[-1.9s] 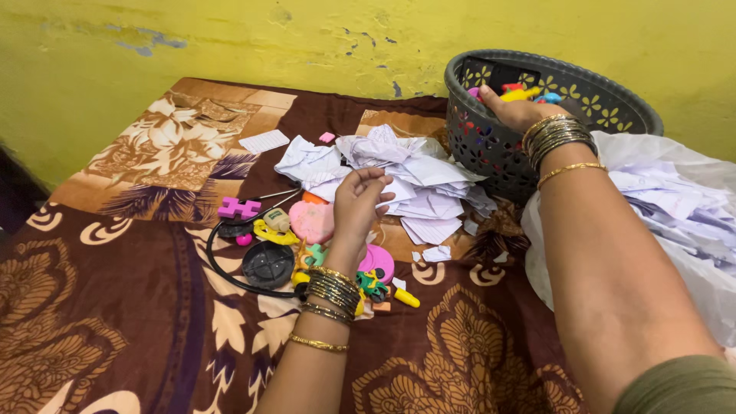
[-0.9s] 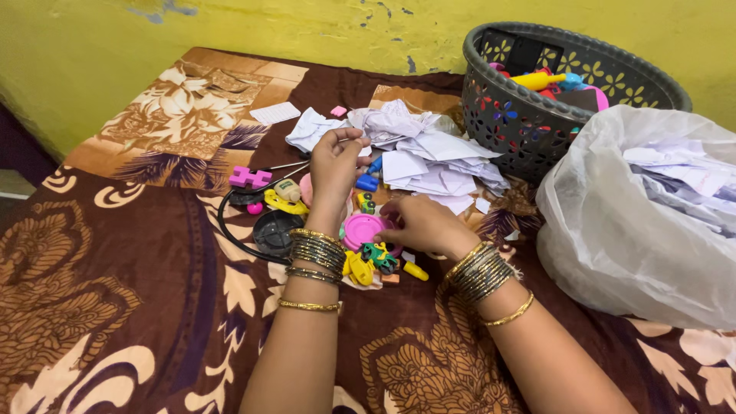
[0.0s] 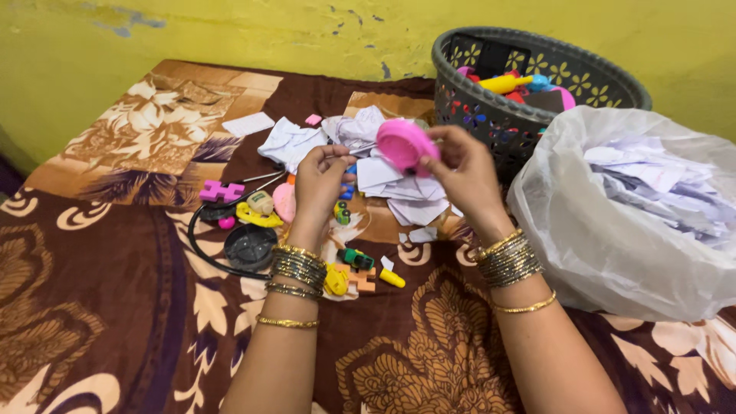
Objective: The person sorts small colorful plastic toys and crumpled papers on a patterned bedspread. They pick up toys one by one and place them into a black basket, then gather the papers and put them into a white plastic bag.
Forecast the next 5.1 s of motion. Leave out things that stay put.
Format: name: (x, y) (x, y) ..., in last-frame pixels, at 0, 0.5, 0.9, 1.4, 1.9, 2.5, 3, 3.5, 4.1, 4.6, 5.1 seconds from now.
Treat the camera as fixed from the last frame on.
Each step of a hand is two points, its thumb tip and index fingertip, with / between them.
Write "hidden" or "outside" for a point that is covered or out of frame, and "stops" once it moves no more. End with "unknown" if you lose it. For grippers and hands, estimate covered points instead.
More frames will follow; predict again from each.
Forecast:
pink round toy plate: (405, 146) (493, 80) hidden hidden hidden hidden hidden hidden hidden hidden hidden
green toy tractor: (357, 258) (357, 258) (357, 258) (349, 255) (378, 231) (425, 140) (520, 50) (495, 81) stops
small lime-green toy car: (342, 213) (342, 213) (342, 213) (342, 213) (359, 189) (383, 157) (385, 161) (391, 160) (409, 140) (530, 83) (550, 74)
left hand: (345, 158)/(346, 151) (347, 157)/(348, 149) (349, 159)/(349, 151) (350, 182)/(348, 180) (345, 203)/(345, 193) (391, 162)/(386, 149) (392, 165)/(387, 153) (394, 165)/(391, 155) (383, 157)/(386, 151) (386, 161)/(389, 157) (386, 165)/(390, 159)
right hand: (419, 158)/(421, 138) (510, 79)/(527, 48) (409, 149)/(404, 140) (356, 273)/(347, 244) (387, 244)/(373, 224) (427, 149)/(426, 126) (516, 68)/(536, 49) (417, 126)/(411, 108) (407, 154)/(401, 132) (511, 98)/(542, 61) (513, 99)/(547, 53)

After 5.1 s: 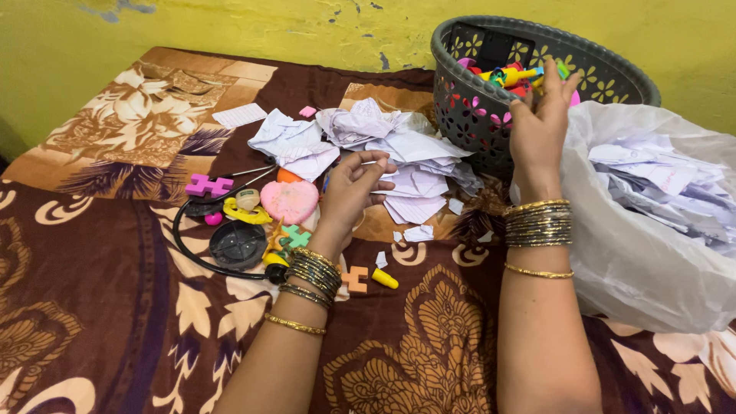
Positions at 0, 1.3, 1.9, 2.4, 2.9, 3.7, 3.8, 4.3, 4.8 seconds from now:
orange puzzle block: (355, 278) hidden (382, 195) (454, 90) hidden hidden hidden hidden hidden
yellow plastic peg: (385, 278) (383, 277) (408, 193) (474, 122) (521, 85) hidden hidden hidden hidden
yellow toy animal: (372, 281) (372, 281) (372, 281) (372, 281) (372, 281) (372, 281) (372, 281) (371, 289) (411, 182)
left hand: (382, 163)/(386, 157) (341, 262)/(337, 241) (380, 203)/(376, 187) (368, 168)/(363, 156) (363, 169)/(366, 156) (358, 166)/(363, 155) (351, 166)/(356, 154) (305, 181)/(300, 169) (320, 188)/(304, 171)
right hand: (517, 96)/(554, 47) (361, 286)/(348, 257) (397, 212)/(390, 190) (457, 112)/(470, 96) (515, 74)/(529, 63) (438, 121)/(437, 110) (402, 177)/(402, 163) (378, 292)/(372, 262) (404, 186)/(414, 163)

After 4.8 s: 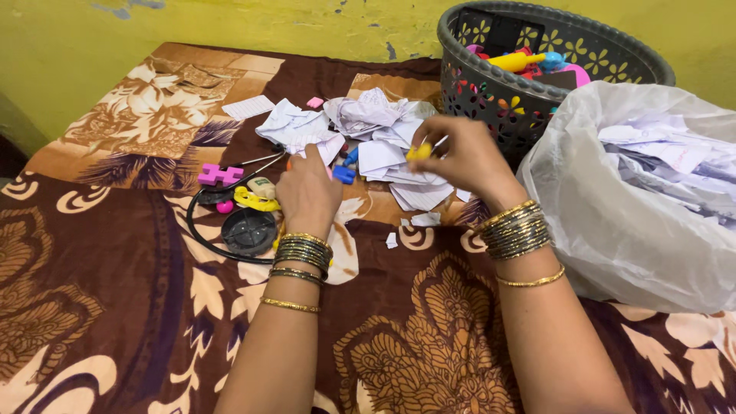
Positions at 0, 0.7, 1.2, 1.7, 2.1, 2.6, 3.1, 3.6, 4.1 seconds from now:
yellow toy animal: (420, 153) (551, 63) hidden hidden hidden hidden hidden hidden hidden
pink heart-shaped toy: hidden (384, 171) (402, 139) (527, 52) hidden hidden hidden hidden hidden
blue toy vehicle: (344, 175) (344, 175) (344, 175) (344, 175) (344, 175) (344, 175) (339, 177) (360, 203) (396, 188)
toy orange half: (297, 167) (297, 167) (297, 167) (297, 167) (297, 167) (307, 169) (317, 172) (337, 184) (355, 169)
left hand: (328, 174)/(312, 158) (365, 145)/(370, 140) (384, 135)/(384, 111) (365, 129)/(376, 122) (358, 136)/(360, 126) (311, 170)/(305, 158) (329, 186)/(306, 146) (340, 198)/(322, 165) (369, 180)/(341, 145)
right hand: (410, 169)/(419, 146) (531, 87)/(563, 39) (412, 148)/(408, 117) (522, 71)/(553, 37) (461, 94)/(461, 73) (369, 193)/(363, 182) (340, 205)/(332, 170) (354, 221)/(351, 201) (391, 206)/(387, 197)

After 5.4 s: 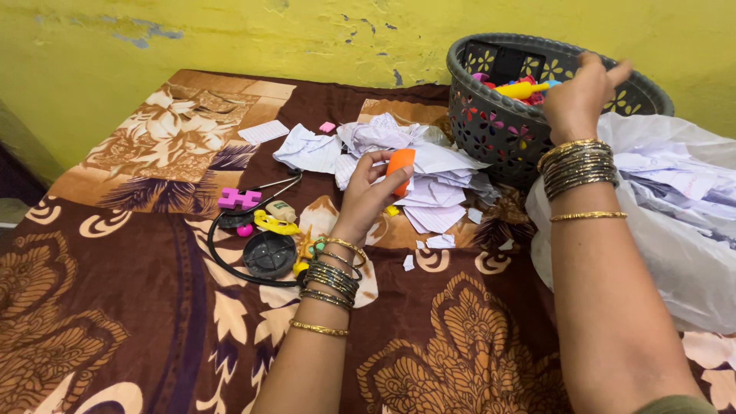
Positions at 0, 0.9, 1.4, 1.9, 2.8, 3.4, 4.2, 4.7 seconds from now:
toy orange half: (400, 168) (419, 147) (565, 58) (550, 101) stops
left hand: (407, 170)/(395, 156) (394, 154)/(400, 149) (380, 151)/(392, 149) (363, 146)/(372, 140) (364, 199)/(357, 180) (366, 203)/(373, 199) stops
right hand: (569, 96)/(579, 61) (421, 160)/(409, 129) (541, 77)/(581, 37) (454, 108)/(458, 87) (378, 210)/(373, 186) (388, 218)/(381, 208) (523, 73)/(528, 63) (468, 110)/(458, 98)

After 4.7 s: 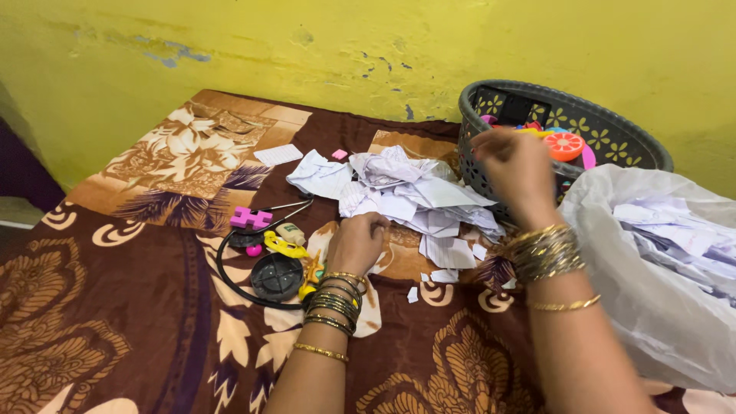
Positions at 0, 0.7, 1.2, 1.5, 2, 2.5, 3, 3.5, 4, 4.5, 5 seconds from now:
black toy stethoscope: (222, 273) (222, 273) (224, 278) (319, 287) (347, 274) (399, 197) (400, 161) (463, 167) (626, 107) (568, 102) (525, 123)
left hand: (379, 228)/(386, 224) (327, 204)/(341, 191) (315, 198)/(323, 185) (322, 205)/(332, 194) (335, 207)/(341, 202) (381, 224)/(378, 213) (391, 181)/(394, 180) (368, 177)/(374, 167) (368, 183)/(374, 177) stops
right hand: (486, 153)/(477, 141) (339, 293)/(335, 251) (317, 320)/(312, 264) (352, 298)/(344, 262) (414, 264)/(410, 249) (474, 180)/(474, 178) (428, 207)/(420, 199) (444, 189)/(435, 190) (593, 97)/(582, 97) (593, 119)/(597, 127) (587, 110)/(591, 113)

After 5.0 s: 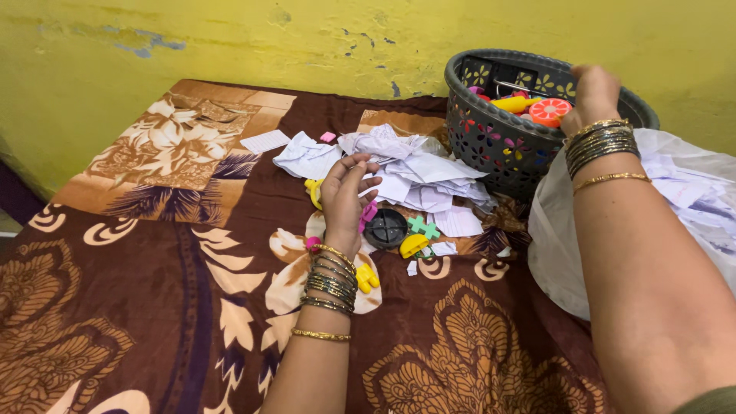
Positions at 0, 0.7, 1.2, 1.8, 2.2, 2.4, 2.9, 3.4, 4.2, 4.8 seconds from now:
magenta puzzle block: (368, 214) (368, 214) (371, 215) (384, 184) (515, 77) (514, 85) (510, 102) stops
black round plastic lid: (385, 228) (385, 228) (385, 228) (385, 228) (385, 228) (385, 228) (385, 228) (383, 227) (522, 93) (544, 112)
left hand: (362, 164)/(368, 157) (357, 174)/(364, 167) (364, 183)/(369, 177) (350, 174)/(354, 168) (359, 178)/(365, 172) (359, 178)/(365, 171) (359, 179)/(365, 172) (360, 180)/(366, 172) (359, 181)/(365, 174) (366, 186)/(371, 177)
right hand: (578, 70)/(582, 73) (392, 192)/(391, 170) (370, 251)/(367, 208) (396, 192)/(400, 182) (515, 95)/(525, 86) (523, 88)/(550, 68) (394, 219)/(397, 185) (381, 260)/(378, 205) (496, 113)/(526, 86) (433, 177)/(432, 164)

